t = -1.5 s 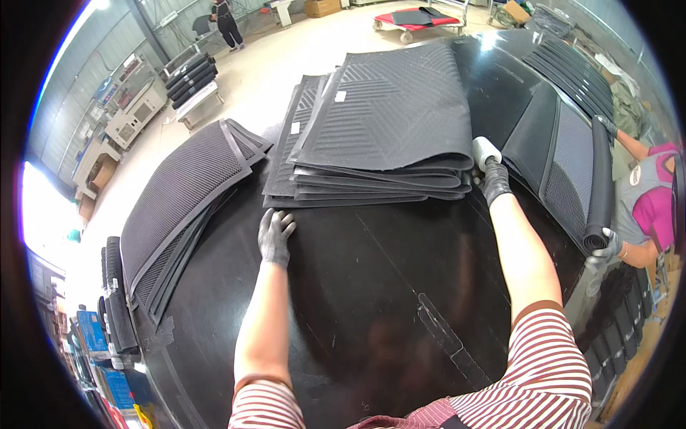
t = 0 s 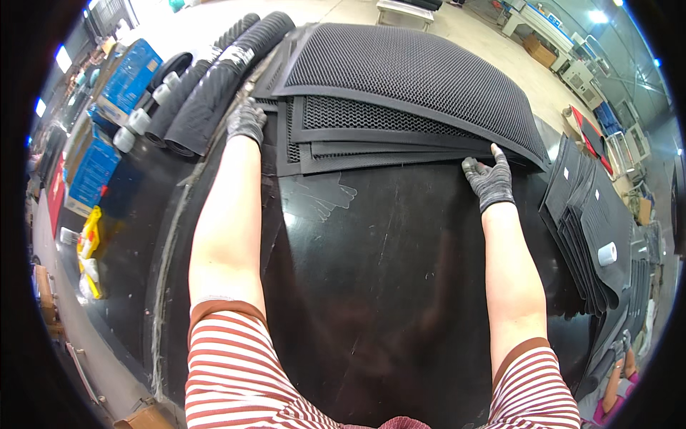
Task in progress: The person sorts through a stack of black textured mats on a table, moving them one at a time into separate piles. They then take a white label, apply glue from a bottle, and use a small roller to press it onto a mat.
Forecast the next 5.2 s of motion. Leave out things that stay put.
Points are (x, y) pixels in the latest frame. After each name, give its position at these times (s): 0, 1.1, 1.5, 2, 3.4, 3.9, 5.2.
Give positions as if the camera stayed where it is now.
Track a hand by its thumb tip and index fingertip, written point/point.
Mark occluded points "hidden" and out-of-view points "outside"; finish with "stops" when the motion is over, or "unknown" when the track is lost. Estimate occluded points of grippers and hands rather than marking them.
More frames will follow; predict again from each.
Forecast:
stack of black mesh mats: (402, 105) (434, 159) (391, 333) (367, 372) hidden hidden hidden
black mesh mat: (407, 75) (430, 133) (401, 263) (368, 334) (415, 364) (452, 392) outside
left hand: (247, 93)/(250, 95) (266, 198)/(271, 212) (239, 350)/(242, 348) (171, 361)/(187, 354) (365, 389)/(339, 349) (331, 369)/(300, 333) (282, 373)/(288, 364)
right hand: (495, 143)/(476, 161) (503, 189)/(498, 187) (486, 317)/(481, 307) (430, 428)/(433, 426) (499, 350)/(501, 345) (502, 396)/(504, 391) outside

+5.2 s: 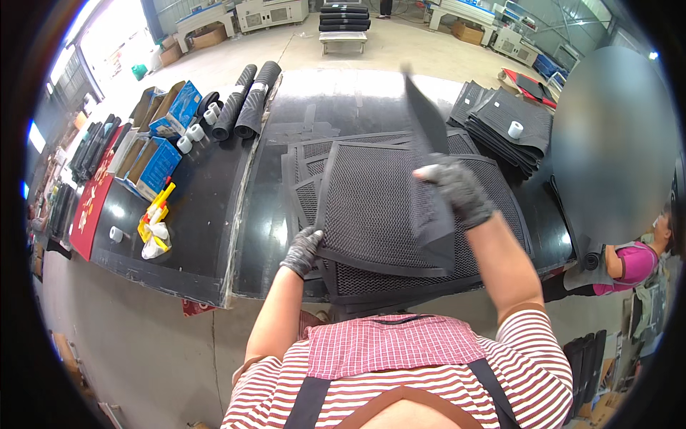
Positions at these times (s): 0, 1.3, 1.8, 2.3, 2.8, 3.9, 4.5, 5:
black mesh mat: (386, 204) (382, 200) (224, 216) (221, 222) stops
black mesh mat: hidden hidden (411, 219) (411, 219) (411, 219) (387, 218) (367, 214) (371, 224)
left hand: (321, 231)/(324, 229) (334, 218)/(333, 218) (191, 245)/(187, 242) (184, 252)/(176, 244) (333, 252)/(332, 240) (308, 226)/(311, 220) (316, 227)/(314, 226) (330, 230)/(319, 224)
right hand: (424, 174)/(417, 176) (430, 209)/(435, 207) (262, 231)/(280, 226) (272, 243)/(287, 235) (481, 283)/(482, 284) (467, 226)/(471, 218) (370, 293)/(358, 279) (431, 234)/(444, 227)

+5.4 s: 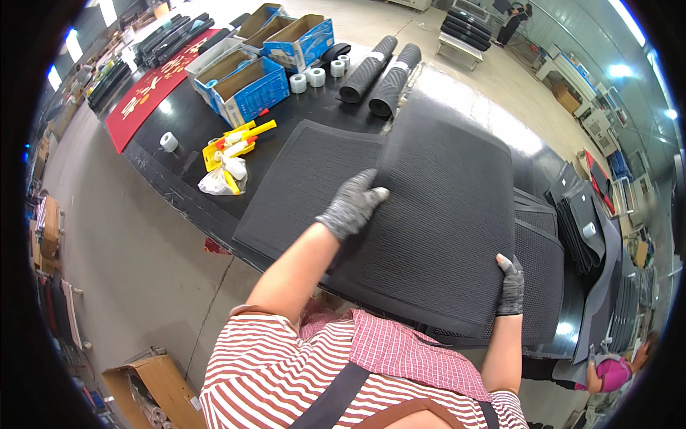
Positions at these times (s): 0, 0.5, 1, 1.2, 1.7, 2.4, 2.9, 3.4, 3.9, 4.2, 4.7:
stack of black mesh mats: (538, 268) (538, 268) (538, 268) (538, 268) (538, 268) (538, 268) (502, 271) (515, 273) (521, 279) (529, 295) (496, 291)
black mesh mat: (300, 182) (300, 182) (300, 182) (300, 182) (278, 179) stops
black mesh mat: (434, 220) (343, 208) (349, 206) (347, 210) (342, 211) (349, 203) stops
black mesh mat: hidden (502, 270) (502, 270) (502, 270) (502, 270) (502, 270) (502, 283) (508, 282) (512, 289) (521, 300) (505, 297)
left hand: (386, 191)/(378, 173) (307, 202)/(298, 189) (311, 196)/(305, 186) (290, 185)/(286, 177) (264, 203)/(257, 199) (341, 240)/(342, 217) (405, 228)/(381, 213) (387, 206)/(369, 211) (387, 226)/(366, 235) (408, 285)/(398, 296) (462, 331)/(454, 323)
right hand: (500, 258)/(496, 250) (401, 244)/(413, 244) (407, 240)/(408, 245) (410, 236)/(409, 242) (405, 236)/(412, 239) (460, 266)/(467, 261) (502, 338)/(500, 340) (507, 339)/(503, 344) (515, 334)/(513, 335) (536, 333)/(533, 333) (551, 323)/(546, 324)

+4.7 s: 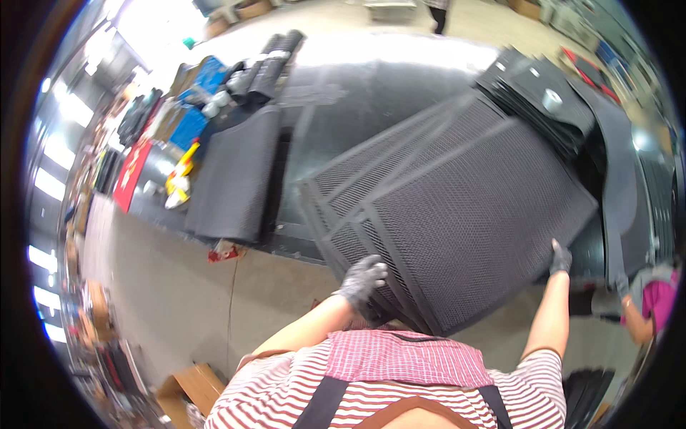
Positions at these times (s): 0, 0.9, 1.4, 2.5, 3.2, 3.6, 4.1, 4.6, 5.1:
stack of black mesh mats: (450, 214) (445, 200) stops
black mesh mat: (477, 220) (429, 216) (389, 215) (323, 185) (281, 183) (266, 179) stops
black mesh mat: hidden hidden hidden hidden (456, 208) (456, 208) (464, 221) (474, 220) (439, 217)
left hand: (382, 264)/(379, 258) (331, 212)/(329, 210) (330, 208)/(337, 198) (280, 175)/(279, 164) (246, 180)/(241, 179) (254, 169)/(248, 158) (371, 247)/(370, 230) (381, 253)/(382, 259) (353, 201)/(355, 201)
right hand: (555, 238)/(552, 241) (510, 284)/(504, 281) (448, 258)/(448, 238) (411, 202)/(419, 190) (323, 188)/(343, 185) (347, 191)/(360, 185) (492, 306)/(490, 308) (492, 302)/(491, 311) (410, 290)/(410, 281)

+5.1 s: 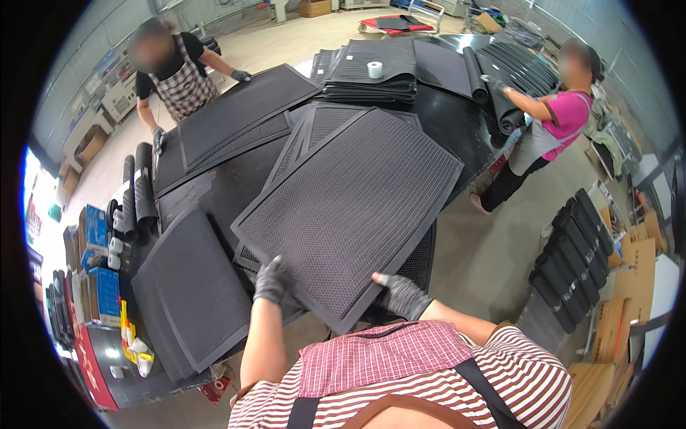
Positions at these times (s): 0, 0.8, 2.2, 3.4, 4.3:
black mesh mat: (348, 209) (345, 213) (314, 236) (213, 275) (213, 275)
black mesh mat: hidden hidden hidden (347, 189) (354, 205)
left hand: (276, 256)/(278, 255) (277, 272)/(267, 266) (292, 261)/(273, 250) (196, 291)/(179, 290) (353, 303)/(359, 316)
right hand: (376, 275)/(370, 272) (436, 156)/(434, 152) (369, 190)/(371, 189) (277, 249)/(288, 249) (423, 228)/(428, 233)

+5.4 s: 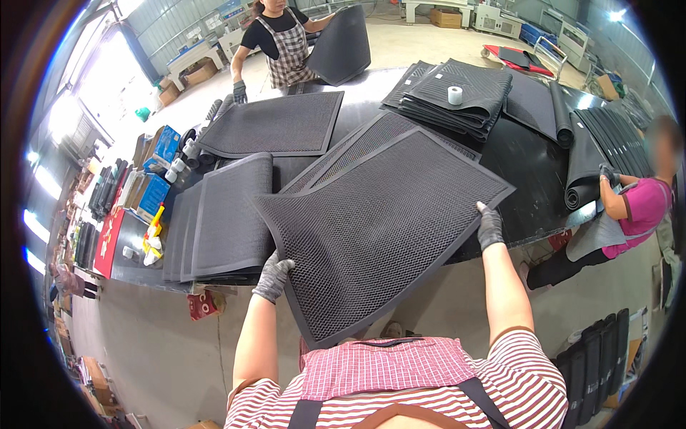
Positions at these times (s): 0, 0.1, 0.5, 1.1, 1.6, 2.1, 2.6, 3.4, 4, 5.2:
black mesh mat: (375, 231) (387, 228) (371, 234) (360, 238) (358, 242) (239, 181) (263, 207) stops
black mesh mat: hidden hidden hidden hidden hidden (376, 190) (376, 190) (376, 190) (405, 219) (372, 243)
left hand: (291, 265)/(290, 245) (295, 251)/(298, 234) (305, 235)/(319, 237) (322, 239)/(322, 245) (328, 240)/(322, 233) (217, 181)/(218, 179) (244, 210)/(234, 211) (282, 268)/(283, 264) (340, 303)/(326, 308) (316, 275)/(339, 276)
right hand: (479, 202)/(476, 206) (498, 210)/(497, 209) (431, 243)/(431, 225) (375, 321)/(363, 303) (424, 231)/(424, 233) (322, 167)/(322, 171) (331, 207)/(343, 204) (477, 203)/(478, 208) (491, 210)/(489, 210) (400, 320)/(381, 308)

